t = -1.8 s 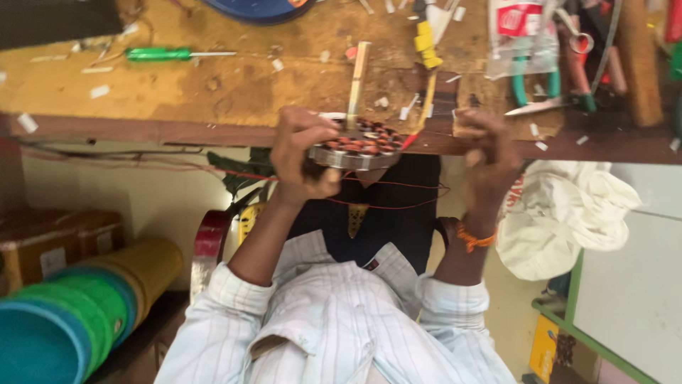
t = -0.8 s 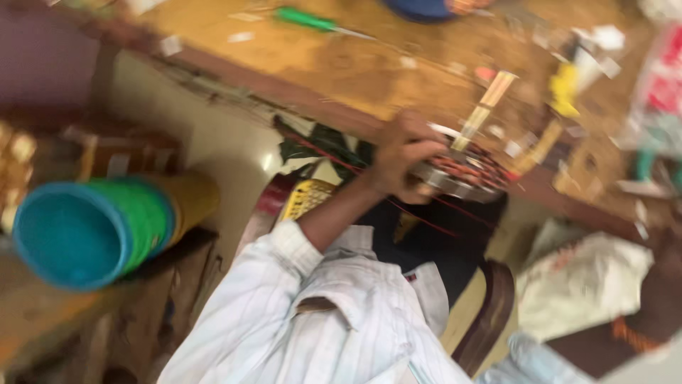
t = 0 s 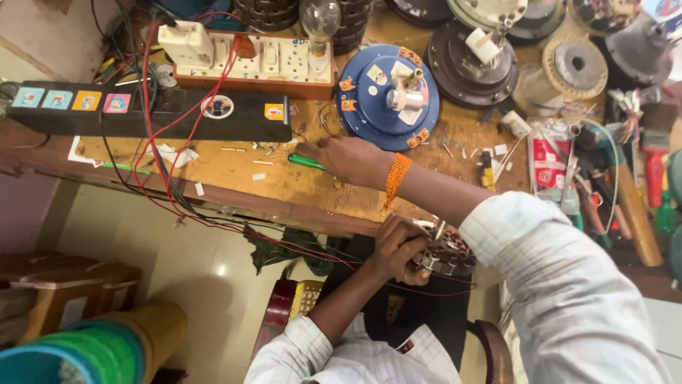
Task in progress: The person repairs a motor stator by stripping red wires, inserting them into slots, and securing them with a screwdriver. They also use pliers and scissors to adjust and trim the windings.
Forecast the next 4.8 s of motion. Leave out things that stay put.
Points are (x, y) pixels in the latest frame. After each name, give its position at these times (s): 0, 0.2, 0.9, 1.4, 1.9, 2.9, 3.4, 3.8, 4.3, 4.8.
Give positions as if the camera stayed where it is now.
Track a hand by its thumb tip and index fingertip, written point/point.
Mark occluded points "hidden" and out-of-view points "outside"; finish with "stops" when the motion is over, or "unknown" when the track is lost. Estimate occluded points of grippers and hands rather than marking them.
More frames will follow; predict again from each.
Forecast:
motor stator with copper windings and shaft: (442, 251) (439, 251) (474, 259) (476, 264) (475, 260) (475, 261) (477, 262) (481, 263) (491, 236) (497, 239)
green-handled screwdriver: (309, 162) (349, 177) (595, 320) (568, 293) (556, 287) (548, 308) (566, 296) (602, 295) (638, 328) (609, 322)
left hand: (432, 268)/(428, 238) (433, 266)/(428, 241) (467, 277)/(455, 244) (469, 282)/(456, 248) (471, 279)/(459, 246) (473, 275)/(460, 242) (470, 279)/(460, 247) (470, 281)/(462, 248) (473, 248)/(480, 218) (495, 258)/(492, 226)
right hand: (332, 164)/(303, 145) (382, 194)/(358, 183) (569, 312)/(578, 301) (525, 272)/(558, 265) (542, 280)/(543, 269) (515, 284)/(540, 281) (540, 287)/(555, 279) (579, 292)/(592, 282) (612, 315)/(624, 305) (560, 302)/(563, 295)

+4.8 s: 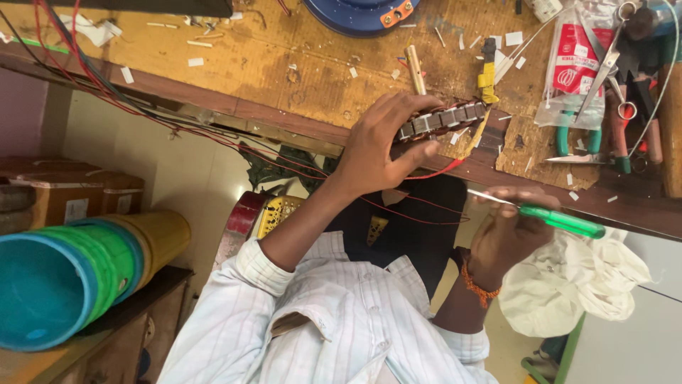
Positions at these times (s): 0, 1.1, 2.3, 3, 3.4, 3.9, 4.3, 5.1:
motor stator with copper windings and shaft: (439, 121) (468, 117) (451, 99) (449, 118) (450, 116) (440, 124) (442, 130) (446, 134)
green-handled screwdriver: (546, 215) (532, 185) (478, 171) (513, 204) (534, 116) (530, 111) (468, 197) (439, 207)
left hand: (435, 146)/(435, 104) (454, 132)/(462, 99) (443, 112)/(474, 62) (437, 142)/(458, 64) (432, 135)/(454, 92) (438, 140)/(459, 80) (438, 155)/(462, 110) (442, 161)/(464, 117)
right hand: (509, 203)/(518, 197) (501, 166)/(507, 155) (456, 125)/(463, 135) (501, 170)/(508, 166) (565, 106)/(557, 86) (520, 111)/(545, 69) (484, 183)/(462, 181) (448, 182)/(434, 157)

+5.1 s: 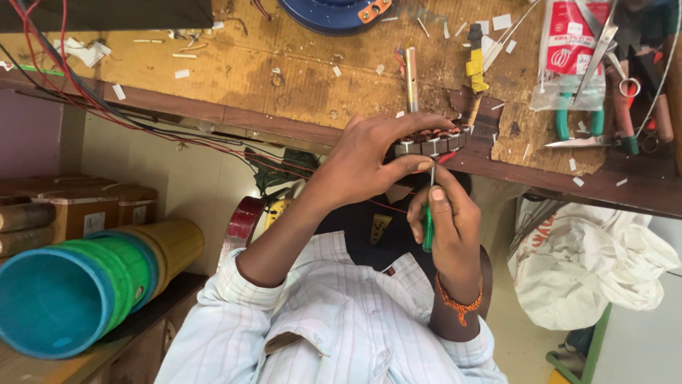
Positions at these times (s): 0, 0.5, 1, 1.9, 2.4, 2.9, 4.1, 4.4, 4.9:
motor stator with copper windings and shaft: (428, 140) (429, 141) (429, 143) (442, 137) (435, 124) (421, 96) (401, 117) (425, 125) (387, 111)
green-handled screwdriver: (429, 213) (436, 213) (440, 212) (434, 198) (427, 184) hidden (501, 59) stops
teal-handled pliers: (580, 107) (580, 107) (580, 107) (580, 107) (580, 107) (580, 107) (582, 108) (585, 116) (594, 100)
left hand: (426, 167)/(445, 121) (426, 168)/(445, 123) (426, 169)/(446, 126) (433, 163)/(453, 125) (423, 139)/(424, 107) (407, 111)/(399, 85) (420, 23)/(418, 54) (443, 142)/(445, 87) (392, 115)/(381, 35)
right hand: (437, 188)/(423, 162) (439, 184)/(423, 163) (439, 187)/(424, 166) (447, 163)/(425, 172) (440, 140)/(418, 149) (458, 196)/(442, 183) (614, 109)/(654, 63) (584, 112)/(629, 87) (577, 109)/(635, 57)

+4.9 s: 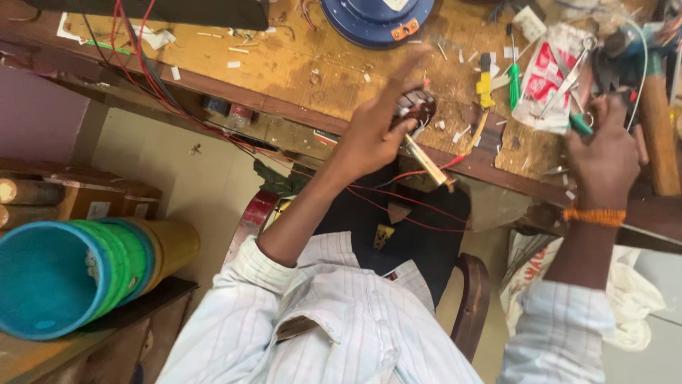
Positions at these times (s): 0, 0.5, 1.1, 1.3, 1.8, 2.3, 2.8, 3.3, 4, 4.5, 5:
motor stator with copper windings and shaft: (411, 109) (418, 123) (400, 93) (403, 92) (422, 113) (423, 116) (417, 115) (412, 116) (416, 111) (419, 121) (394, 63)
teal-handled pliers: (582, 122) (587, 128) (601, 180) (543, 217) (424, 181) (419, 182) (415, 183) (411, 183) (422, 179) (417, 193) (422, 238)
left hand: (413, 116)/(416, 42) (415, 144)/(438, 84) (402, 109)/(398, 77) (401, 107)/(401, 70) (409, 131)/(429, 95) (406, 133)/(432, 103) (405, 135)/(425, 103) (408, 137)/(422, 106) (409, 132)/(422, 96) (410, 138)/(422, 103) (400, 74)/(396, 43)
right hand: (567, 132)/(614, 91) (580, 147)/(610, 108) (587, 201)/(596, 183) (527, 234)/(535, 210) (412, 204)/(426, 160) (406, 202)/(418, 165) (405, 203)/(414, 167) (404, 201)/(415, 164) (402, 192)/(428, 161) (403, 204)/(410, 185) (403, 252)/(413, 228)

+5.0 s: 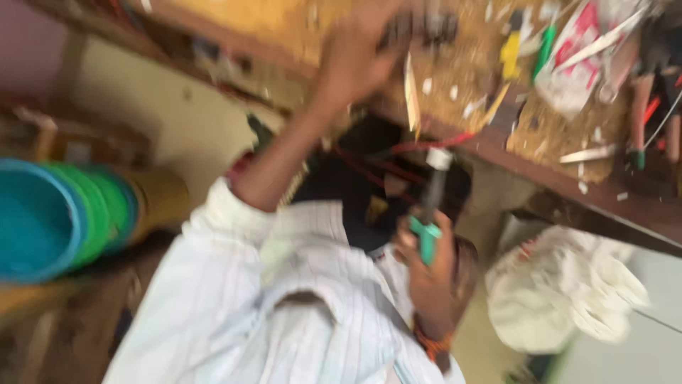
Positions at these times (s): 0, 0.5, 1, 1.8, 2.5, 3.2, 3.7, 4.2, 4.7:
motor stator with copper windings and shaft: (421, 29) (418, 64) (391, 31) (365, 75) (373, 82) (382, 82) (397, 68) (392, 80) (391, 74)
teal-handled pliers: (427, 224) (595, 202) (615, 139) (609, 153) stops
steel scissors: (613, 37) (613, 37) (613, 37) (613, 37) (613, 37) (611, 50) (582, 129) (415, 198) (358, 192)
left hand: (425, 42)/(427, 5) (418, 83)/(421, 45) (404, 56)/outside (331, 90)/(338, 74) (350, 109)/(313, 80) (388, 62)/(382, 37) (399, 61)/(392, 34) (399, 78)/(404, 55) (388, 87)/(396, 34)
right hand: (405, 237)/(418, 213) (570, 215)/(598, 200) (617, 139)/(646, 142) (492, 129)/(492, 117) (550, 150)/(550, 141) (613, 56)/(622, 23) (642, 182)/(635, 165) (459, 219)/(448, 206) (396, 212)/(382, 193)

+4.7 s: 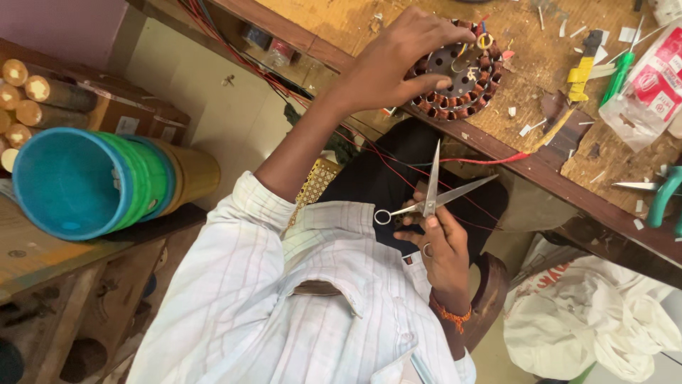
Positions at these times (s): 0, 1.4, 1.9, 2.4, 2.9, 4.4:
steel scissors: (430, 204) (442, 169) (452, 156) (442, 146) (445, 144) (436, 125)
left hand: (448, 86)/(470, 30) (478, 85)/(492, 42) (480, 72)/(492, 34) (483, 72)/(495, 31) (482, 81)/(495, 38) (478, 76)/(502, 21)
right hand: (430, 217)/(416, 195) (435, 184)/(421, 164) (444, 185)/(429, 166) (440, 183)/(427, 166) (441, 180)/(429, 163) (432, 147)/(432, 118)

